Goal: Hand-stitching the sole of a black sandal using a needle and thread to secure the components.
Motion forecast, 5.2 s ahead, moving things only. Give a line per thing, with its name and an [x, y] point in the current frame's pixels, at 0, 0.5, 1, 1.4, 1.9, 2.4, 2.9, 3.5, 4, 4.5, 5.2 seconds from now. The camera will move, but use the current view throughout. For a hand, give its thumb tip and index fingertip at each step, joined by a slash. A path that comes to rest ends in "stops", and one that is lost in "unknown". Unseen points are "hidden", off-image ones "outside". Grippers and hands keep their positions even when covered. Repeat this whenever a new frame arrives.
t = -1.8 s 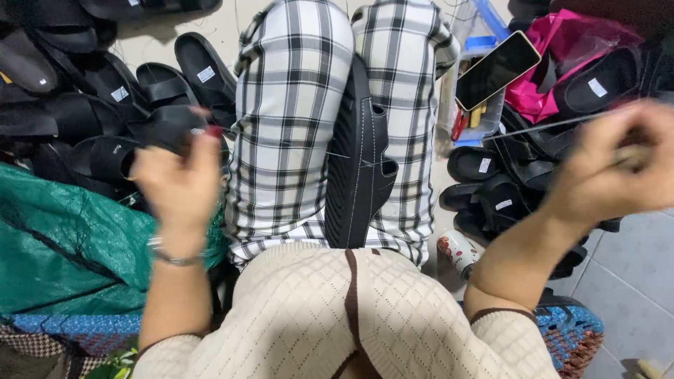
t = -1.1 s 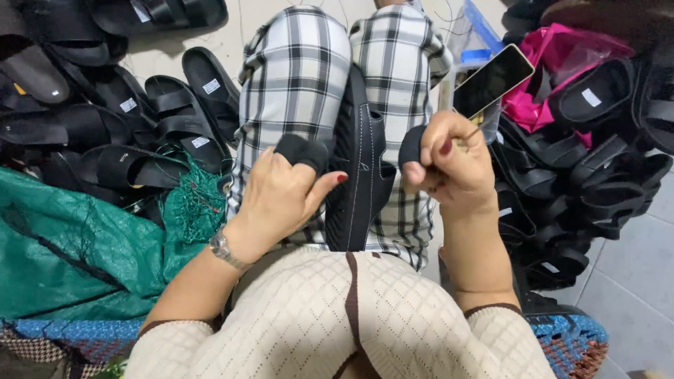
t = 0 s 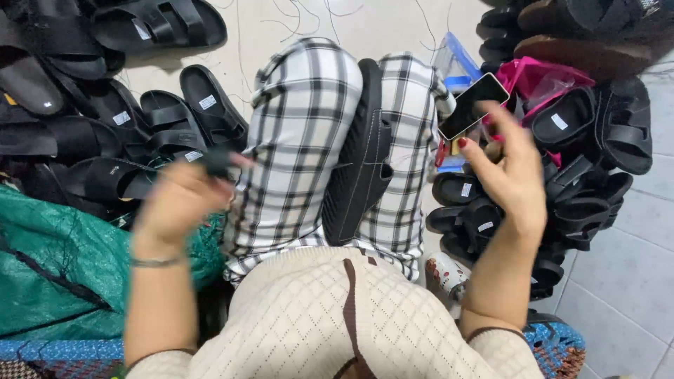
black sandal with white stitching: [359, 154] [357, 138] [355, 137] [350, 127] [359, 143] [359, 140] [361, 143] [366, 136] stops
wooden-handled stitching awl: [495, 151] [411, 171] [410, 169] [392, 162] [388, 165] [415, 179] [417, 185] [471, 181] [440, 186] [412, 180] [455, 182]
thin stitching thread: [366, 164] [366, 176] [366, 176] [366, 176] [349, 160] [361, 164] [374, 167] [377, 156] [383, 165] [380, 153] [391, 143]
left hand: [224, 199]/[240, 166] [340, 197]/[362, 114] [356, 189]/[364, 111] [354, 174]/[367, 108] [319, 206]/[323, 201] [357, 189]/[340, 179] [351, 193]/[344, 149] [266, 138]/[259, 114] [360, 193]/[351, 150] [333, 161]/[329, 140] [343, 226]/[354, 219]
right hand: [465, 150]/[481, 110] [405, 182]/[377, 159] [417, 196]/[375, 152] [399, 183]/[369, 152] [389, 174]/[384, 157] [423, 203]/[381, 162] [400, 174]/[404, 159] [442, 162]/[442, 150] [418, 204]/[417, 200] [407, 169]/[395, 162] [419, 182]/[413, 194]

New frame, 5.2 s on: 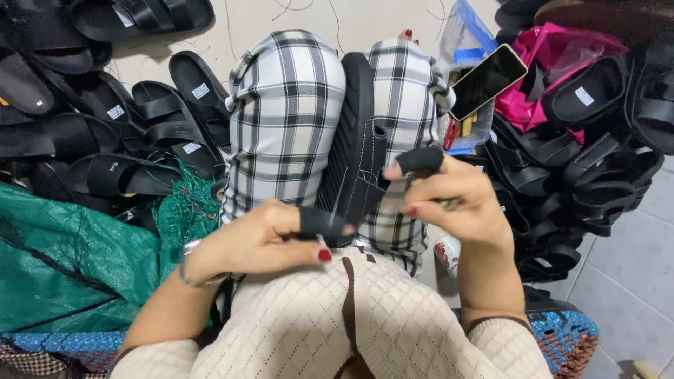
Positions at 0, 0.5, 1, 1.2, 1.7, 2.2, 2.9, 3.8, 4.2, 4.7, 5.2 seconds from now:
black sandal with white stitching: [354, 151] [354, 151] [354, 151] [348, 160] [344, 163] [345, 158] stops
wooden-handled stitching awl: [448, 201] [435, 155] [411, 179] [413, 176] [407, 181] [381, 171] [433, 197] [588, 171] [430, 191] [451, 150] [423, 173]
thin stitching thread: [366, 177] [359, 175] [327, 183] [327, 183] [327, 183] [327, 183] [346, 176] [339, 174] [358, 176] [370, 165] [351, 165]
left hand: [328, 252]/[341, 242] [320, 240]/[288, 257] [329, 212]/[317, 117] [336, 206]/[347, 126] [354, 207]/[353, 126] [342, 181]/[311, 156] [354, 194]/[335, 172] [207, 138]/[183, 127] [321, 208]/[285, 208] [333, 214]/[299, 219] [190, 128]/[151, 93]
right hand: [409, 201]/[403, 214] [405, 137]/[404, 149] [402, 187]/[373, 167] [407, 187]/[374, 167] [412, 200]/[369, 166] [385, 173]/[384, 164] [454, 230]/[402, 174] [577, 128]/[575, 120] [401, 186]/[401, 184] [418, 140]/[420, 153] [414, 175]/[389, 148]

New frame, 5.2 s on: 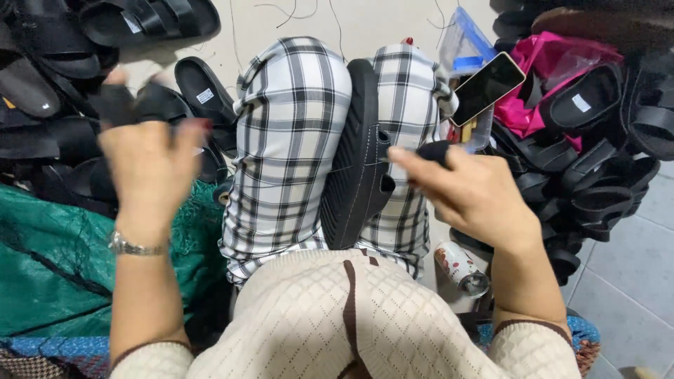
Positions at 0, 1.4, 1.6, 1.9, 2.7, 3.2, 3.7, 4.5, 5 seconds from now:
wooden-handled stitching awl: [429, 175] [383, 161] [387, 164] [424, 180] [416, 180] [429, 160] [423, 164] [538, 178] [467, 142]
thin stitching thread: [358, 165] [343, 155] [348, 160] [368, 160] [366, 162] [364, 154] [372, 155] [370, 148] [373, 157]
left hand: [198, 124]/[161, 88] [313, 204]/[323, 184] [345, 176]/[349, 158] [358, 192]/[342, 157] [330, 179]/[323, 151] [300, 171]/[306, 154] [325, 170]/[326, 152] [208, 103]/[151, 80] [365, 181]/[348, 161]
right hand: [419, 177]/[396, 149] [389, 169]/[389, 158] [389, 166]/[389, 159] [450, 214]/[404, 159] [407, 170]/[400, 159] [414, 133]/[411, 137] [386, 177]/[393, 152] [504, 152]/[505, 128] [450, 142]/[435, 150]

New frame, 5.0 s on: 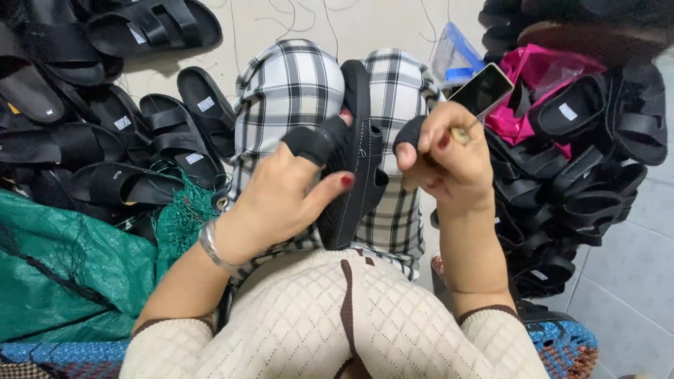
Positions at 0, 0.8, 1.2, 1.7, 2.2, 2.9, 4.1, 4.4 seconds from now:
black sandal with white stitching: [356, 156] [358, 140] [356, 151] [357, 155] [356, 155] [360, 156] [361, 147] [355, 146]
wooden-handled stitching awl: [457, 137] [380, 125] [515, 136] [415, 178] [415, 177] [406, 178] [454, 220] [413, 197]
thin stitching thread: [365, 153] [359, 167] [355, 174] [355, 174] [355, 174] [355, 174] [365, 174] [363, 172]
left hand: [358, 177]/[342, 159] [353, 212]/[334, 182] [253, 242]/[272, 196] [340, 212]/[344, 121] [340, 200]/[359, 117] [362, 197]/[364, 124] [351, 199]/[341, 156] [352, 200]/[344, 153]
right hand: [441, 137]/[427, 146] [359, 120]/[370, 66] [484, 131]/[485, 113] [407, 187]/[377, 164] [417, 191]/[375, 160] [413, 200]/[376, 168] [444, 230]/[430, 190] [381, 202]/[380, 196]

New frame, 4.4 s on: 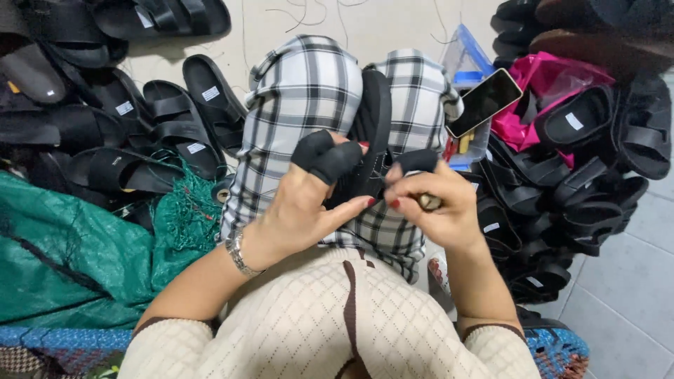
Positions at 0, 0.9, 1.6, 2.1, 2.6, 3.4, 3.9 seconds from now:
black sandal with white stitching: [371, 144] [367, 149] [367, 149] [367, 149] [366, 153] [363, 162] [366, 152]
wooden-handled stitching awl: [427, 200] [454, 191] [438, 162] [429, 172] [429, 169] [411, 170] [398, 167]
thin stitching thread: [379, 172] [380, 161] [385, 178] [359, 173] [359, 173] [362, 171] [365, 170]
left hand: [364, 199]/[360, 151] [307, 162]/[307, 124] [345, 220]/[313, 236] [314, 168]/[290, 72] [352, 201]/[378, 111] [366, 199]/[374, 119] [347, 181]/[352, 165]
right hand: [393, 202]/[392, 196] [413, 185]/[430, 142] [410, 144]/[409, 157] [417, 181]/[391, 157] [428, 182]/[393, 157] [406, 175]/[383, 159] [404, 174]/[400, 162]

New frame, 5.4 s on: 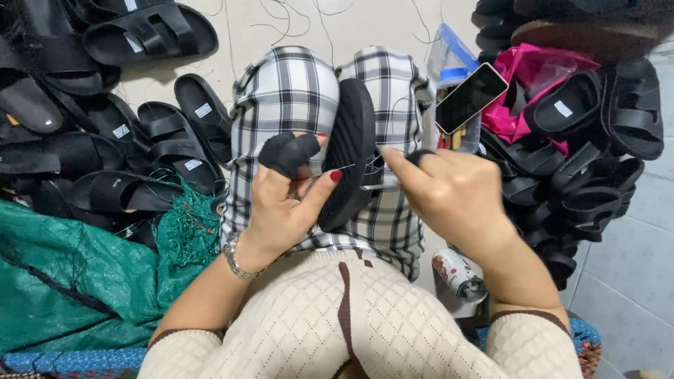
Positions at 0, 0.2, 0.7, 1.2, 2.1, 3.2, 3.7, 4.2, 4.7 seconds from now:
black sandal with white stitching: [351, 154] [351, 154] [351, 154] [351, 154] [351, 154] [334, 151] [331, 143] [337, 137] [337, 139]
wooden-handled stitching awl: [400, 185] [505, 186] [433, 180] [407, 164] [465, 161] [414, 176] [445, 125] [403, 131] [401, 129]
thin stitching thread: [372, 166] [365, 160] [372, 168] [357, 164] [352, 159] [349, 151] [336, 147] stops
left hand: [336, 172]/[320, 134] [268, 150]/[251, 141] [337, 239]/[341, 227] [338, 200]/[306, 224] [295, 189]/[263, 115] [335, 187]/[338, 100] [329, 187]/[336, 85] [330, 188]/[341, 88] [334, 184]/[342, 95]
right hand: [409, 171]/[390, 155] [492, 135]/[487, 125] [398, 175]/[395, 183] [381, 153]/[374, 166] [433, 155]/[461, 123] [382, 172]/[381, 165] [436, 142]/[405, 108] [405, 146]/[365, 129] [406, 145]/[367, 126]

